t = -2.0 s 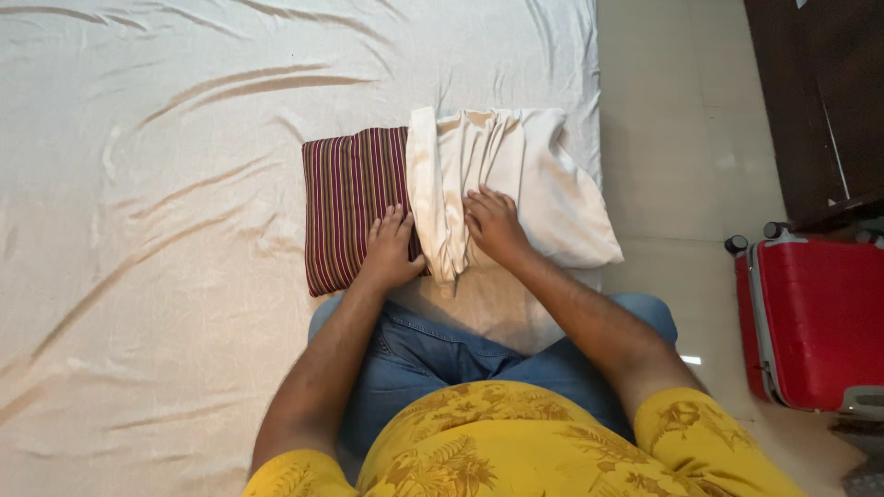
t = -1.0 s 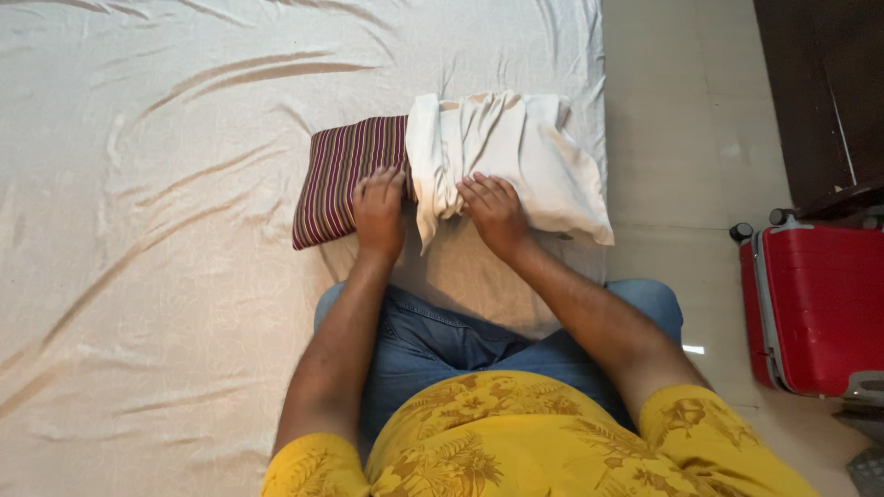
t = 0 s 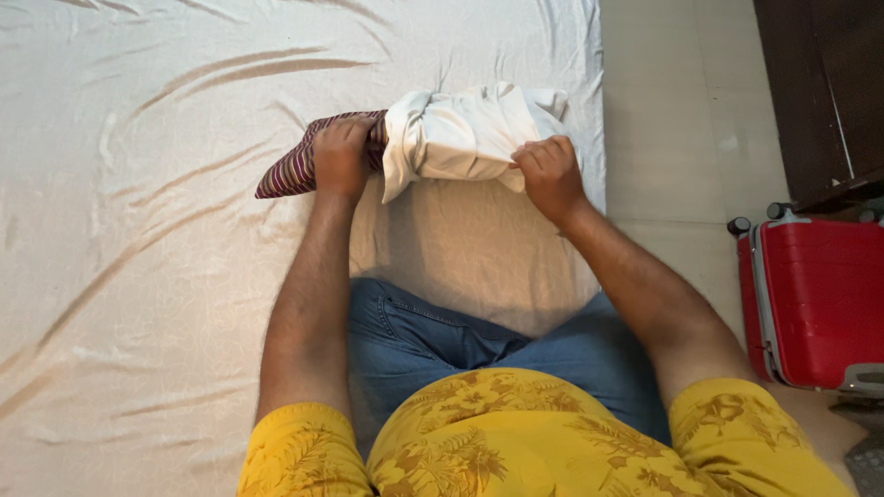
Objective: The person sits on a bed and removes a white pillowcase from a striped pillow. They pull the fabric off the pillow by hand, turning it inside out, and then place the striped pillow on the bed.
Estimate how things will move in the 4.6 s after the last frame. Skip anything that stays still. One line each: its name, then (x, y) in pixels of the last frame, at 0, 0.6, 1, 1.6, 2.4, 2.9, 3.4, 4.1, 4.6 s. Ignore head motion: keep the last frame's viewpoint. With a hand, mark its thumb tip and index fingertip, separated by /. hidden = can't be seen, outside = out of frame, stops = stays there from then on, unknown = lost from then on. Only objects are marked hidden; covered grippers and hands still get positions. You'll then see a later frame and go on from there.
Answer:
maroon striped pillow: (307, 159) (303, 147) (300, 145) (304, 145) (376, 156) (369, 185) (362, 198) (355, 207) (354, 236)
white pillowcase: (477, 135) (469, 125) (474, 122) (477, 122) (489, 147) (504, 175) (504, 177) (504, 196) (516, 219)
left hand: (365, 139)/(370, 120) (365, 115)/(371, 97) (364, 108)/(370, 91) (362, 109)/(369, 92) (355, 156)/(369, 139) (400, 251)/(402, 212) (428, 210)/(414, 179) (428, 167)/(404, 150) (414, 146)/(414, 152)
right hand: (514, 161)/(517, 159) (473, 148)/(474, 124) (434, 130)/(434, 112) (469, 129)/(465, 122) (513, 177)/(504, 175) (519, 233)/(513, 230) (501, 239)/(509, 234) (487, 187)/(485, 163) (494, 220)/(492, 191)

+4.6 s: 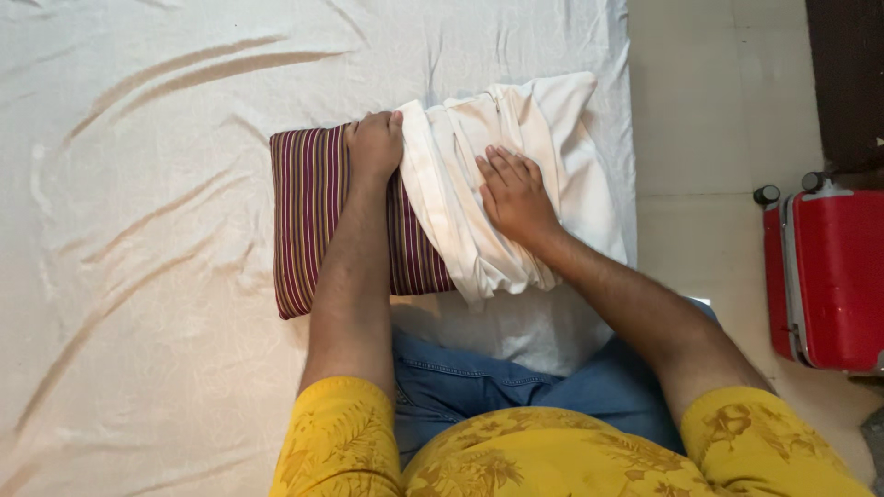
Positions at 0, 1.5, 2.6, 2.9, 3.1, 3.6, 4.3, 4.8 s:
maroon striped pillow: (338, 214) (327, 213) (308, 170) (333, 164) (327, 161) (285, 174) (303, 164) (297, 167)
white pillowcase: (508, 186) (487, 185) (500, 161) (498, 158) (488, 165) (483, 177) (484, 182) (475, 181)
left hand: (395, 113)/(395, 119) (375, 123)/(379, 121) (365, 106)/(363, 113) (317, 84)/(318, 89) (304, 86)/(307, 93) (398, 125)/(356, 101) (404, 127)/(392, 117) (365, 111)/(368, 109)
right hand: (484, 189)/(481, 158) (442, 127)/(442, 105) (487, 78)/(487, 65) (493, 74)/(493, 66) (479, 89)/(486, 80) (476, 105)/(481, 93) (477, 125)/(480, 87) (485, 116)/(500, 96)

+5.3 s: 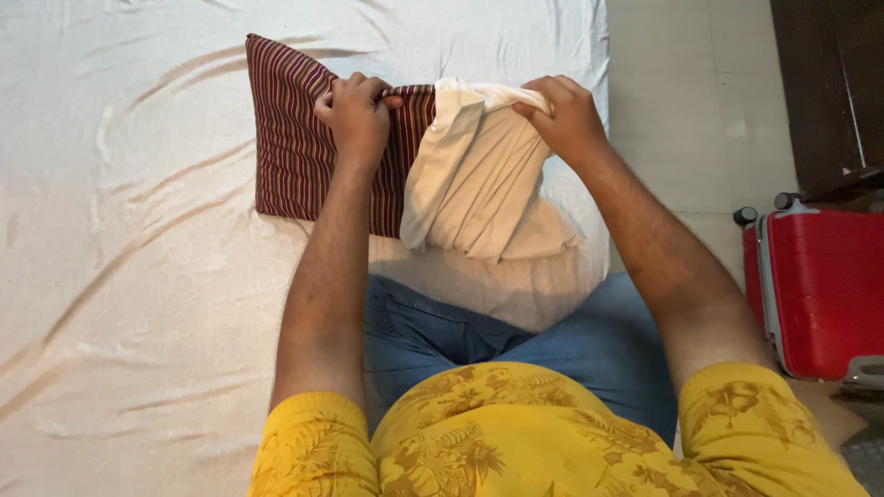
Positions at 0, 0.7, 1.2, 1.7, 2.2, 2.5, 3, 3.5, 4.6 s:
maroon striped pillow: (329, 144) (369, 150) (372, 144) (370, 127) (367, 127) (375, 139) (374, 142) stops
white pillowcase: (483, 171) (498, 184) (502, 180) (506, 155) (506, 159) (514, 174) stops
left hand: (383, 98)/(389, 91) (422, 181)/(415, 152) (418, 207)/(413, 186) (409, 200)/(397, 203) (406, 189)/(421, 203) (416, 199)/(432, 219) (411, 198)/(419, 210) (396, 195)/(401, 214) (440, 208)/(450, 237)
right hand: (515, 107)/(527, 89) (539, 117)/(547, 95) (523, 147)/(531, 110) (466, 208)/(463, 179) (470, 237)/(453, 197) (467, 233)/(451, 212) (478, 239)/(454, 219) (487, 247)/(467, 231) (492, 243)/(467, 227)

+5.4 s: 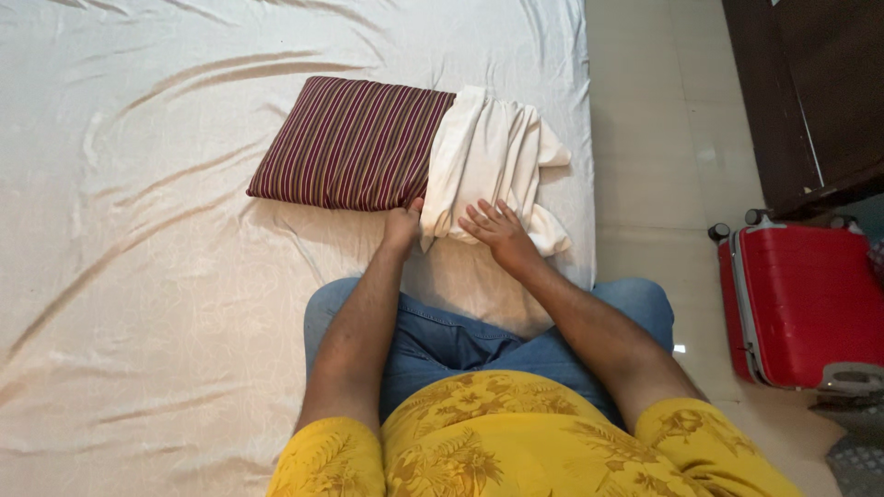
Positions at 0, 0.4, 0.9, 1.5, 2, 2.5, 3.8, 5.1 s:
maroon striped pillow: (354, 142) (359, 141) (363, 145) (366, 161) (373, 169) (372, 178) (372, 187) (352, 212)
white pillowcase: (492, 168) (496, 170) (501, 175) (505, 180) (521, 189) (522, 192) (538, 189) (538, 189)
left hand: (420, 198)/(418, 219) (406, 188)/(400, 200) (375, 189)/(375, 206) (340, 197)/(350, 209) (369, 200)/(369, 203) (381, 206)/(378, 215) (340, 230)/(306, 227) (272, 183)/(225, 171)
right hand: (486, 231)/(460, 219) (502, 231)/(476, 218) (517, 232)/(499, 227) (532, 227)/(518, 217) (569, 218)/(559, 207) (560, 216)/(560, 209) (448, 230)/(482, 207) (453, 253)/(484, 211)

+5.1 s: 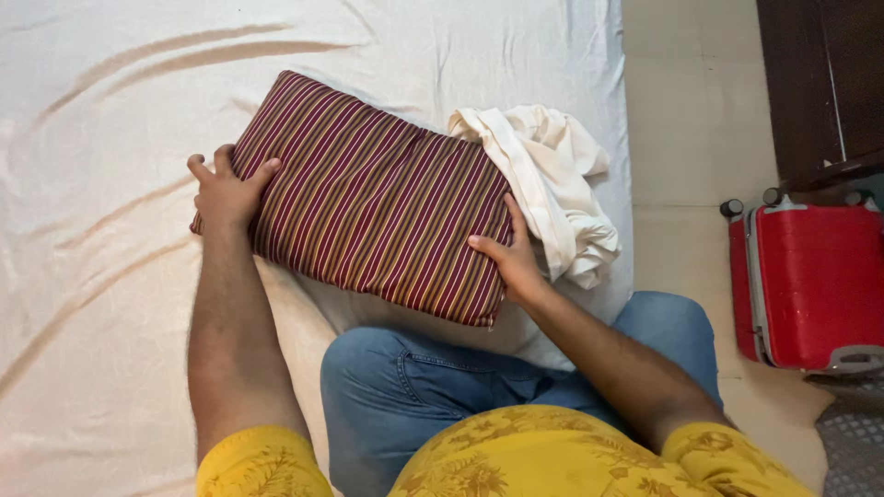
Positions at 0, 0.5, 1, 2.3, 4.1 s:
maroon striped pillow: (366, 196) (381, 211) (400, 221) (571, 2) outside
left hand: (279, 163)/(227, 148) (280, 199)/(234, 164) (261, 190)/(246, 148) (375, 40)/outside outside
right hand: (474, 242)/(505, 196) (498, 219)/(514, 176) (526, 180)/(534, 137) (623, 74)/outside (642, 9)/(640, 15)

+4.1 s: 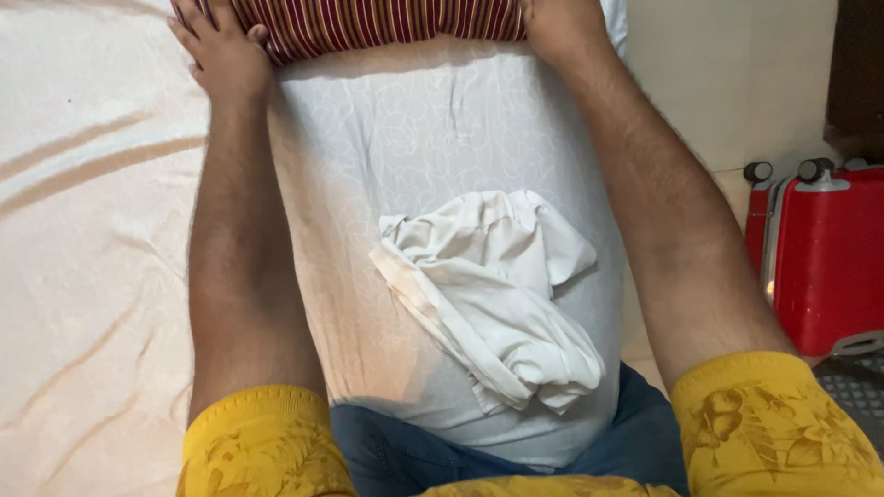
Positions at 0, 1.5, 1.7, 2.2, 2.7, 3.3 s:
maroon striped pillow: (389, 21) (236, 33) stops
white pillowcase: (495, 293) (495, 293) (495, 293) (495, 293) (427, 206) (435, 230)
left hand: (262, 30)/outside (313, 146)/(282, 121) (325, 189)/(297, 164) (358, 221)/(343, 196) (380, 229)/(371, 204) (393, 226)/(394, 195)
right hand: outside (547, 66)/(574, 22) (542, 110)/(564, 75) (467, 206)/(470, 198) (452, 232)/(452, 224) (426, 274)/(419, 265)

